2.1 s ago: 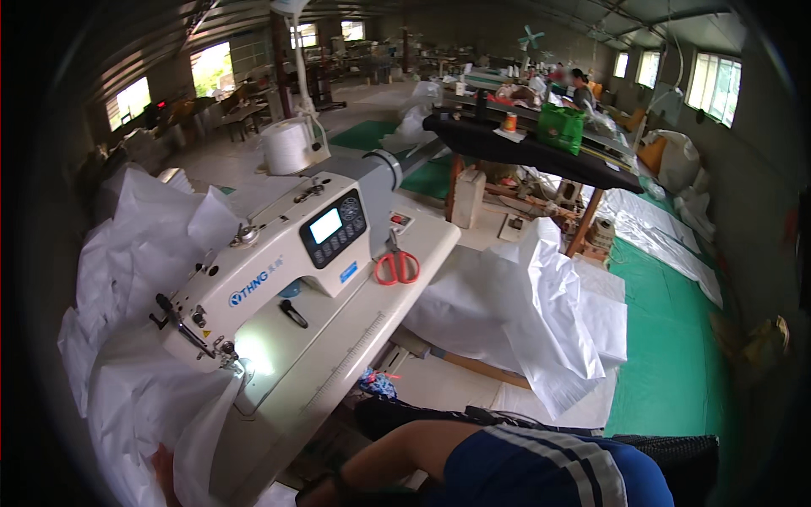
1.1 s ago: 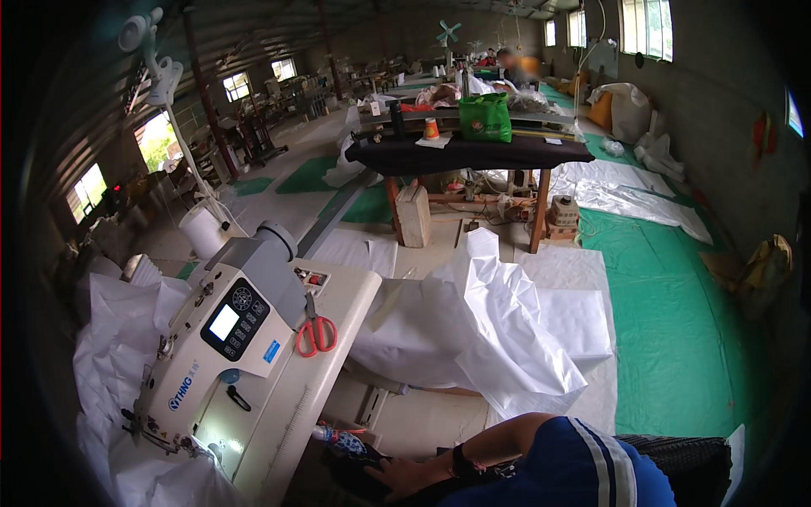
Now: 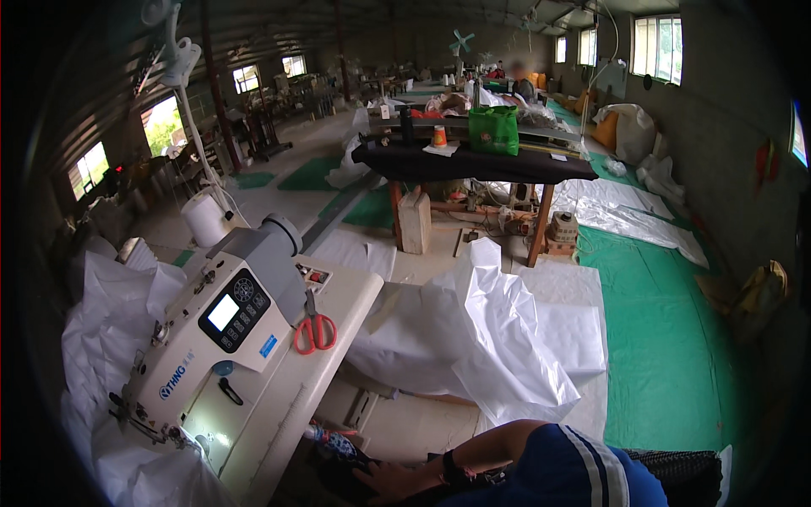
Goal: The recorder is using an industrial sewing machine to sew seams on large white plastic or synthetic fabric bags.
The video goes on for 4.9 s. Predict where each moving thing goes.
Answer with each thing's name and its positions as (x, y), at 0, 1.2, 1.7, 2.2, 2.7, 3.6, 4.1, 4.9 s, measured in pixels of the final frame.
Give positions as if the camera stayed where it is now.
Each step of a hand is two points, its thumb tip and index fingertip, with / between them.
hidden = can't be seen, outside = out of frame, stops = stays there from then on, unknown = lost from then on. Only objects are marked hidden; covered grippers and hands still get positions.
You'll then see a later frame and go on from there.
large white woven bag with clear plastic liner: (146, 466) (149, 485) outside outside outside outside outside outside
right hand: (371, 500)/(360, 471) outside outside outside outside outside/(273, 502) (273, 502)/(259, 486) (228, 468)/(219, 453)

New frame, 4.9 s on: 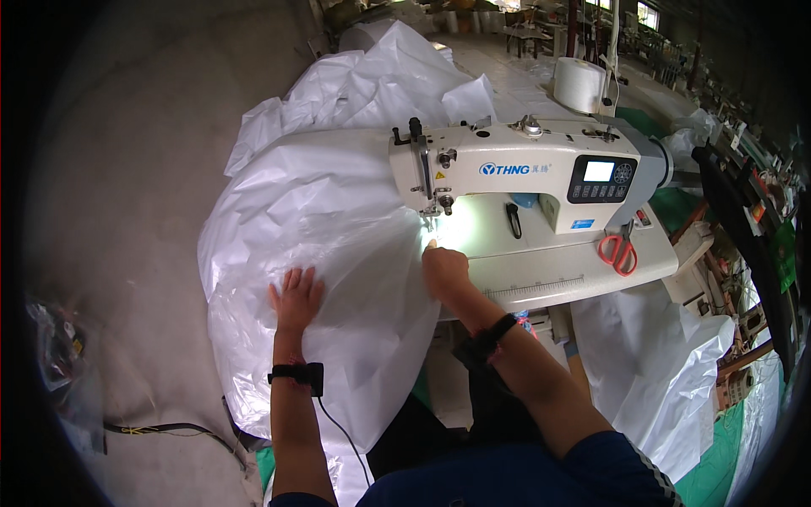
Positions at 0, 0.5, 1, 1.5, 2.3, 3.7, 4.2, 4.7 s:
large white woven bag with clear plastic liner: (323, 279) (321, 288) (317, 343) (321, 349) (334, 317) (326, 259) (314, 290) (318, 303)
left hand: (320, 286)/(309, 269) (348, 283)/(341, 268) (410, 474)/(406, 467) (230, 473)/(232, 477) (355, 317)/(348, 313) (305, 244)/(301, 229) (305, 285)/(299, 266) (378, 352)/(366, 341)
right hand: (432, 263)/(437, 246) (446, 344)/(454, 331) (426, 410)/(421, 407) (493, 367)/(487, 363) (492, 402)/(483, 398) (413, 339)/(396, 345) (431, 372)/(422, 363) (457, 356)/(450, 355)

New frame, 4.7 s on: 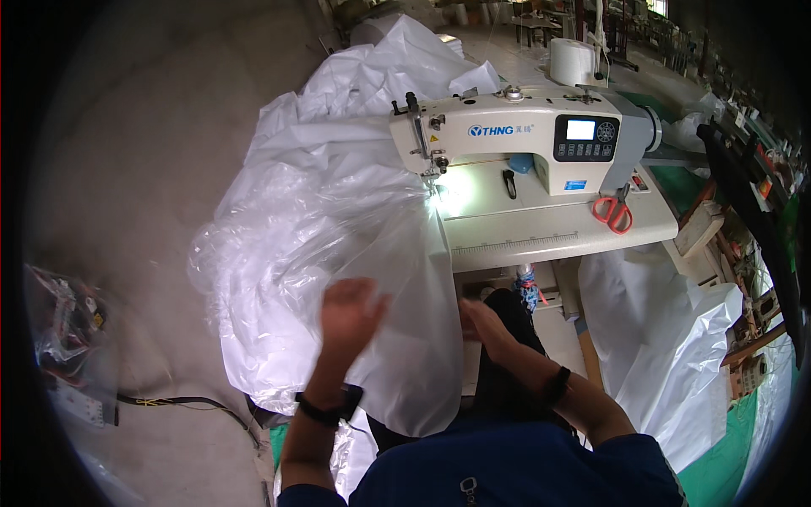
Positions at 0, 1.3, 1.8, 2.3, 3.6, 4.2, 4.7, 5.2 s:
large white woven bag with clear plastic liner: (329, 260) (337, 236) (335, 227) (328, 233) (329, 248) (327, 239) (335, 243) (331, 246)
left hand: (381, 299)/(370, 288) (330, 268)/(319, 253) (333, 235)/(324, 225) (368, 246)/(361, 233) (439, 300)/(434, 284) (339, 236)/(357, 239) (474, 313)/(467, 305) (347, 341)/(344, 327)
right hand: (458, 311)/(453, 312) (438, 261)/(439, 236) (436, 224)/(436, 211) (459, 294)/(455, 297) (475, 289)/(465, 289) (471, 290)/(463, 290) (473, 283)/(463, 294) (477, 304)/(475, 283)

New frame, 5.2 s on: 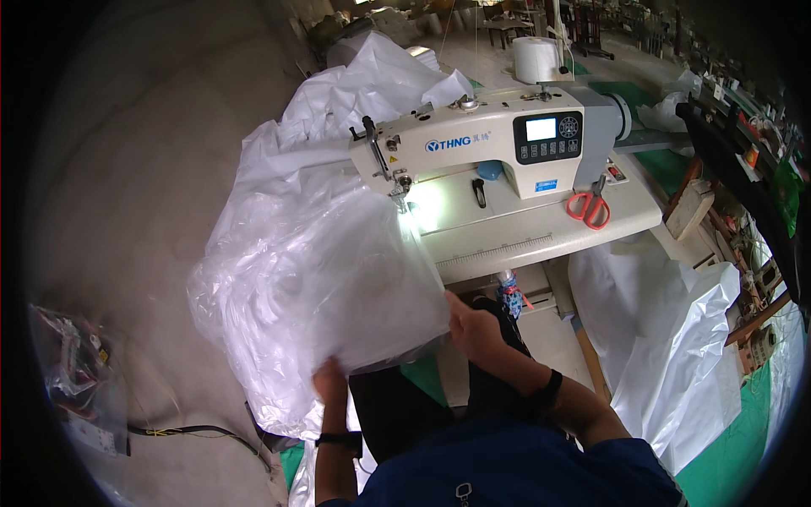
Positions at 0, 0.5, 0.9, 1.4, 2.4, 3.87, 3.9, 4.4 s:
large white woven bag with clear plastic liner: (310, 273) (296, 256) (294, 248) (286, 241) stops
left hand: (338, 362)/(334, 349) (280, 338)/(272, 320) (281, 311)/(275, 296) (286, 280)/(283, 272) (388, 227)/(388, 224) (400, 229)/(401, 226) stops
right hand: (455, 317)/(452, 296) (428, 313)/(427, 290) (419, 278)/(420, 267) (412, 241)/(414, 230) (406, 226)/(415, 226) (410, 227)/(413, 227) (410, 228)/(413, 227) (409, 225)/(410, 221)

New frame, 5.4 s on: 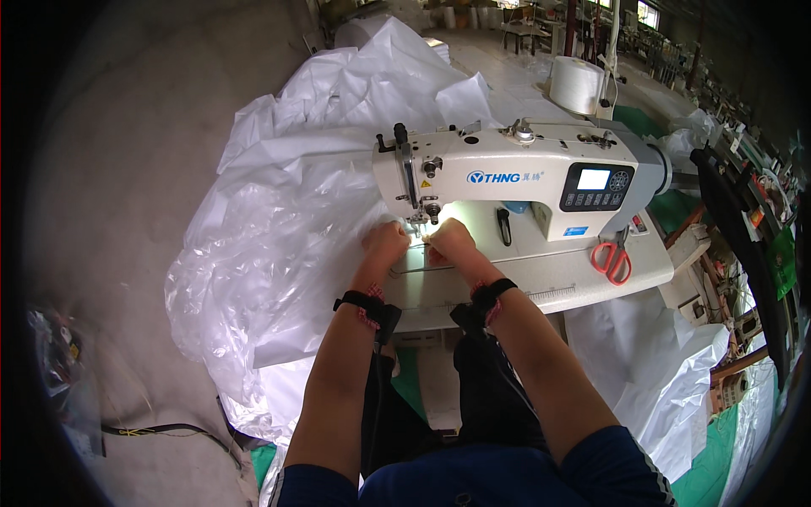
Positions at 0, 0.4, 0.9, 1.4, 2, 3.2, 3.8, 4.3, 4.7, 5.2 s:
large white woven bag with clear plastic liner: (269, 260) (271, 262) (267, 252) (297, 297) (307, 317) (295, 314) (297, 298) (295, 301) (303, 319) (303, 335)
left hand: (407, 238)/(401, 237) (384, 250)/(379, 244) (280, 302)/(281, 299) (416, 414)/(414, 409) (274, 307)/(255, 304) (319, 339)/(321, 324) (301, 285)/(291, 270) unknown
right hand: (430, 241)/(432, 251) (444, 238)/(445, 240) (443, 263)/(441, 263) (392, 375)/(384, 384) (425, 414)/(428, 414) (428, 328)/(433, 298) (423, 272)/(432, 264) (384, 376)/(378, 374) (421, 391)/(421, 395) (443, 451)/(433, 439)

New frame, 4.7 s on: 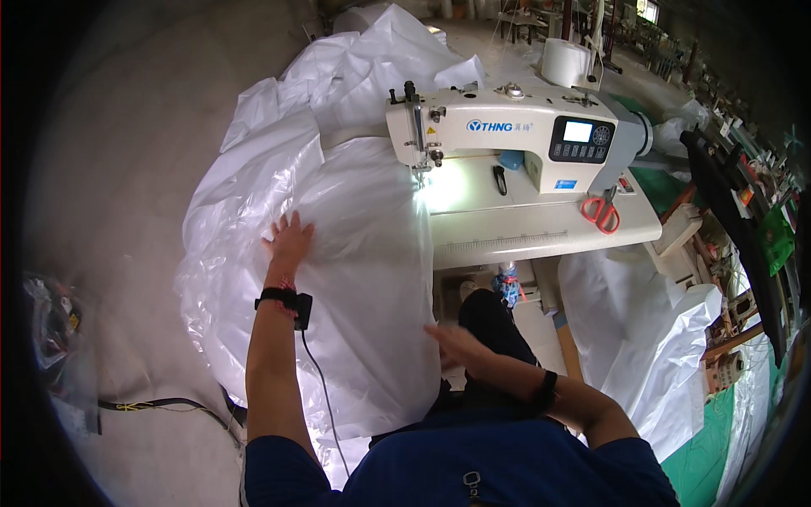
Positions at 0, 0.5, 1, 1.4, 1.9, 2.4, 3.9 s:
large white woven bag with clear plastic liner: (310, 266) (311, 278) (304, 263) (302, 264) (301, 256) (300, 252) (322, 260)
left hand: (312, 224)/(297, 212) (336, 238)/(324, 225) (397, 221)/(407, 210) (409, 238)/(421, 228) (328, 272)/(320, 256) (314, 228)/(304, 216) (439, 311)/(436, 307)
right hand: (425, 334)/(424, 342) (447, 396)/(437, 388) (423, 271)/(429, 248) (427, 259)/(437, 236) (422, 236)/(427, 231) (426, 250)/(437, 240) (434, 265)/(434, 267)

